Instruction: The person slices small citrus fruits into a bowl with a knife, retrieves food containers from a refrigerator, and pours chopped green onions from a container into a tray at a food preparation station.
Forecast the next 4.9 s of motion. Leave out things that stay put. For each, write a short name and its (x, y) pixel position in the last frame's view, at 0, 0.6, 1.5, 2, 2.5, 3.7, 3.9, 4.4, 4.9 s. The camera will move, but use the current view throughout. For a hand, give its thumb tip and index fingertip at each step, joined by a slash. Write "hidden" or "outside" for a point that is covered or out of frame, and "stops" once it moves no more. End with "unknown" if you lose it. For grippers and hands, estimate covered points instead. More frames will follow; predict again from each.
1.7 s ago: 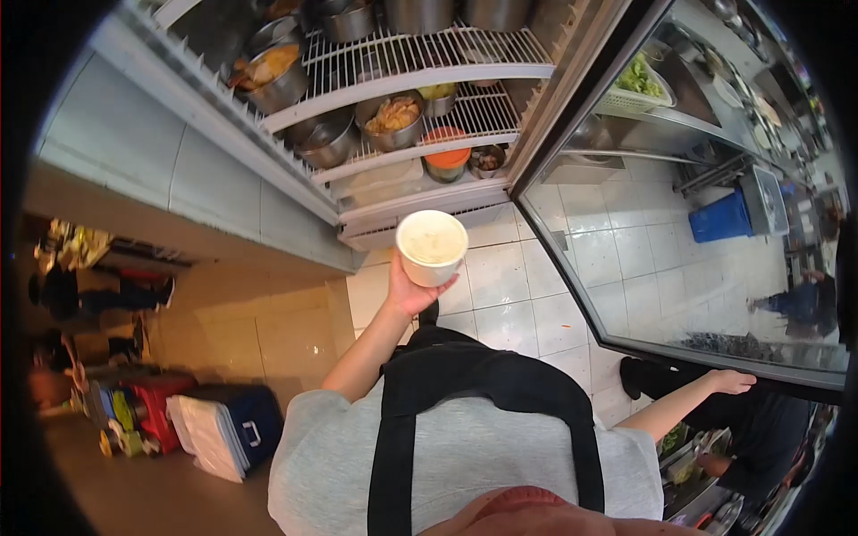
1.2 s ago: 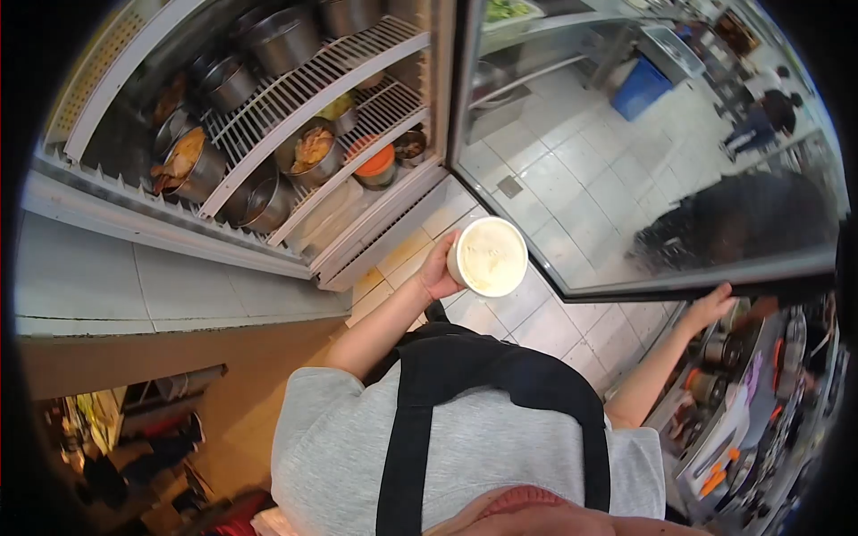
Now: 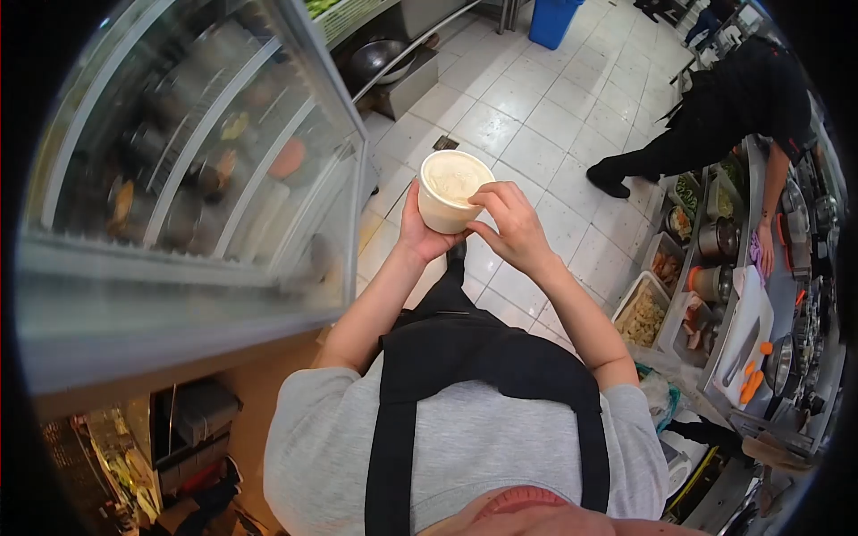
white paper tub with lid: (453, 189) (460, 91) (272, 388) (281, 440) (247, 390) (289, 144) (281, 129) (280, 91) (276, 89)
glass refrigerator door: (201, 167) (201, 167) (231, 138) (232, 139) (274, 171) outside stops
left hand: (414, 181)/(458, 176) (424, 78)/(458, 71) (252, 413)/(253, 379) (267, 465)/(267, 434) (231, 426)/(237, 389) (247, 150)/(270, 136) (247, 131)/(270, 118) (224, 124)/(215, 128) (236, 141)/(226, 144)
right hand: (473, 224)/(479, 203) (484, 96)/(484, 42) (168, 302)/(160, 295) (169, 293)/(160, 283) (328, 397)/(326, 377) (281, 150)/(278, 123) (272, 127)/(277, 112) (276, 96)/(277, 89) (275, 100)/(267, 93)

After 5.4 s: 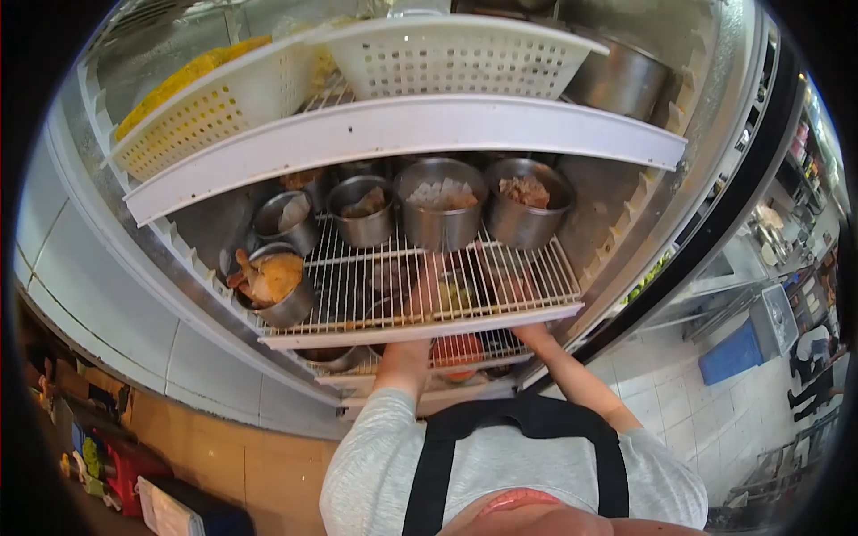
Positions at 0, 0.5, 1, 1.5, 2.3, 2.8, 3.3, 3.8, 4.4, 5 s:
glass refrigerator door: (744, 328) (744, 328) (744, 328) (744, 328) (744, 328) (744, 328) (746, 320) (742, 371) (671, 523) (393, 290)
round plastic container of chopped green onions: hidden (445, 279) (469, 404) (434, 467) (420, 459) (411, 454) (402, 531) outside outside outside
round translucent plastic lid: hidden (445, 273) (471, 394) (433, 462) (419, 455) (410, 450) (396, 525) outside outside outside
left hand: (426, 283)/(417, 270) (413, 292)/(405, 278) (436, 422)/(431, 406) (410, 489)/(425, 469) unknown
right hand: (502, 311)/(506, 285) (489, 341)/(504, 318) (509, 405)/(497, 392) (515, 441)/(494, 426) (509, 270)/(514, 261) (670, 495)/(660, 487) (803, 440)/(795, 428) (771, 508)/(763, 506) unknown

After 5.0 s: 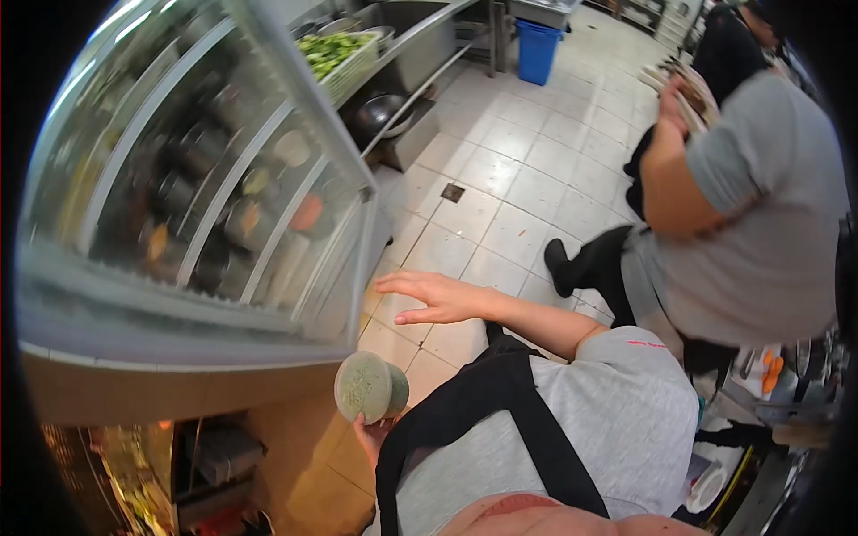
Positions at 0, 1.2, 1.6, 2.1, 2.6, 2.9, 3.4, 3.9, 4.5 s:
round plastic container of chopped green onions: (373, 389) (497, 39) (518, 18) outside outside outside outside outside outside
round translucent plastic lid: (362, 387) (497, 31) (520, 1) outside outside outside outside outside outside
left hand: (358, 409)/(366, 398) (466, 29)/(494, 32) (495, 12)/(515, 16) outside outside outside outside outside outside
right hand: (401, 323)/(380, 287) (520, 30)/(513, 35) (529, 13)/(530, 6) outside outside outside outside outside outside

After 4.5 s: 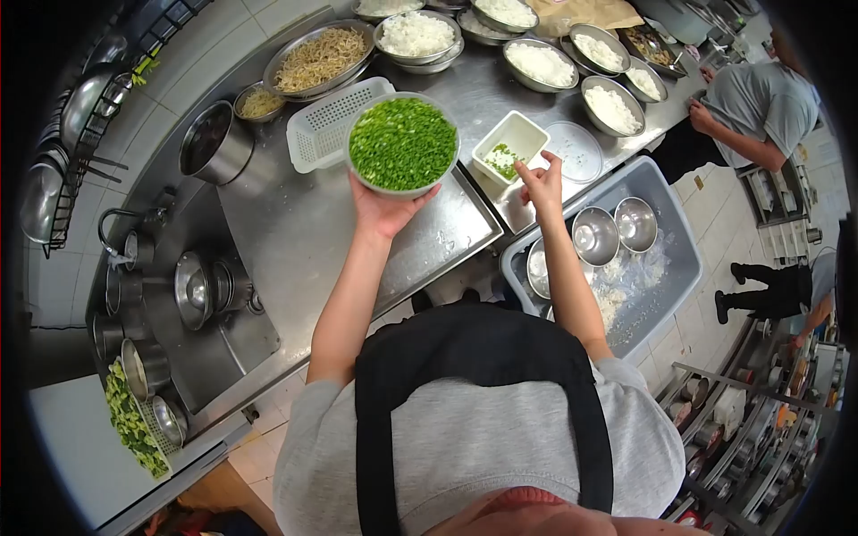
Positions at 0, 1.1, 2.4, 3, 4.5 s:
round plastic container of chopped green onions: (402, 145) (497, 83) (491, 96) stops
left hand: (348, 161)/(400, 143) (458, 60)/(459, 63) (450, 81)/(438, 84) (450, 80)/(433, 82) (457, 84)/(432, 80)
right hand: (516, 164)/(540, 156) (551, 67)/(532, 66) (537, 72)/(528, 63) stops

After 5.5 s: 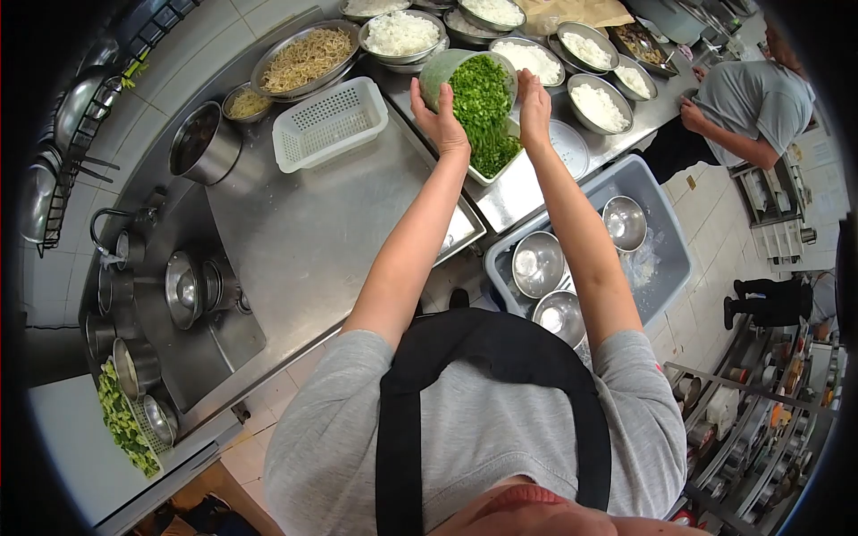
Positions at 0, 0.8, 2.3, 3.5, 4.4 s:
round plastic container of chopped green onions: (471, 88) (467, 89) (362, 272) (287, 535) outside
round translucent plastic lid: (567, 150) (567, 150) (542, 137) (286, 533) outside
left hand: (443, 83)/(417, 78) (428, 79)/(417, 85) (321, 304)/(338, 283) outside outside
right hand: (532, 75)/(516, 70) (538, 75)/(528, 74) (601, 145)/(597, 131) outside/(270, 527) outside

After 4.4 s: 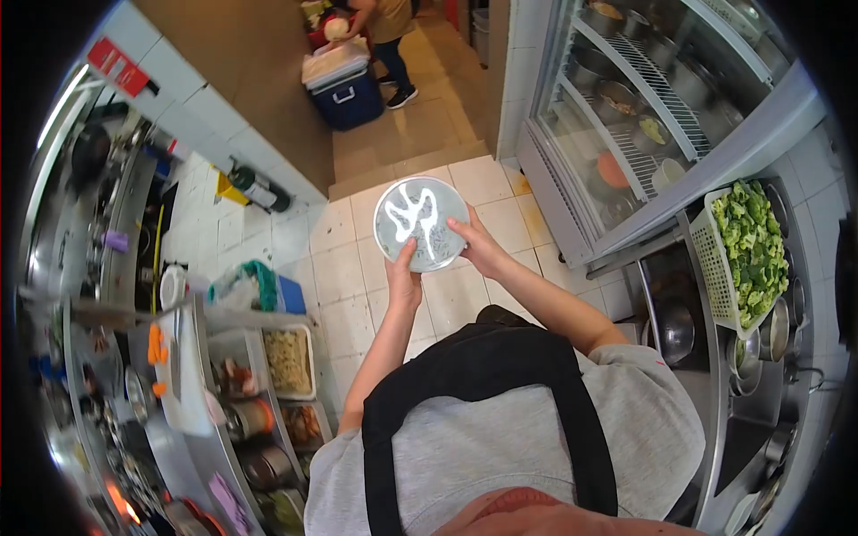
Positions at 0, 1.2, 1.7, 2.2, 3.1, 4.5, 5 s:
glass refrigerator door: (643, 114) (632, 124) (583, 71) (557, 203) (617, 264) (654, 101) (654, 101)
round plastic container of chopped green onions: (421, 225) (442, 43) (463, 48) (521, 93) hidden hidden hidden
round translucent plastic lid: (421, 222) (442, 45) (464, 47) (519, 77) hidden hidden hidden
left hand: (412, 240)/(402, 226) (427, 32)/(437, 42) (447, 35)/(456, 47) (511, 77)/(524, 93) (690, 151)/(688, 162) (473, 95)/(469, 112) (585, 128)/(578, 126)
right hand: (451, 218)/(457, 201) (540, 15)/(550, 8) (417, 41)/(435, 44) (372, 145)/(415, 158) (342, 282)/(371, 311) (351, 226)/(392, 181) (404, 399)/(400, 396)

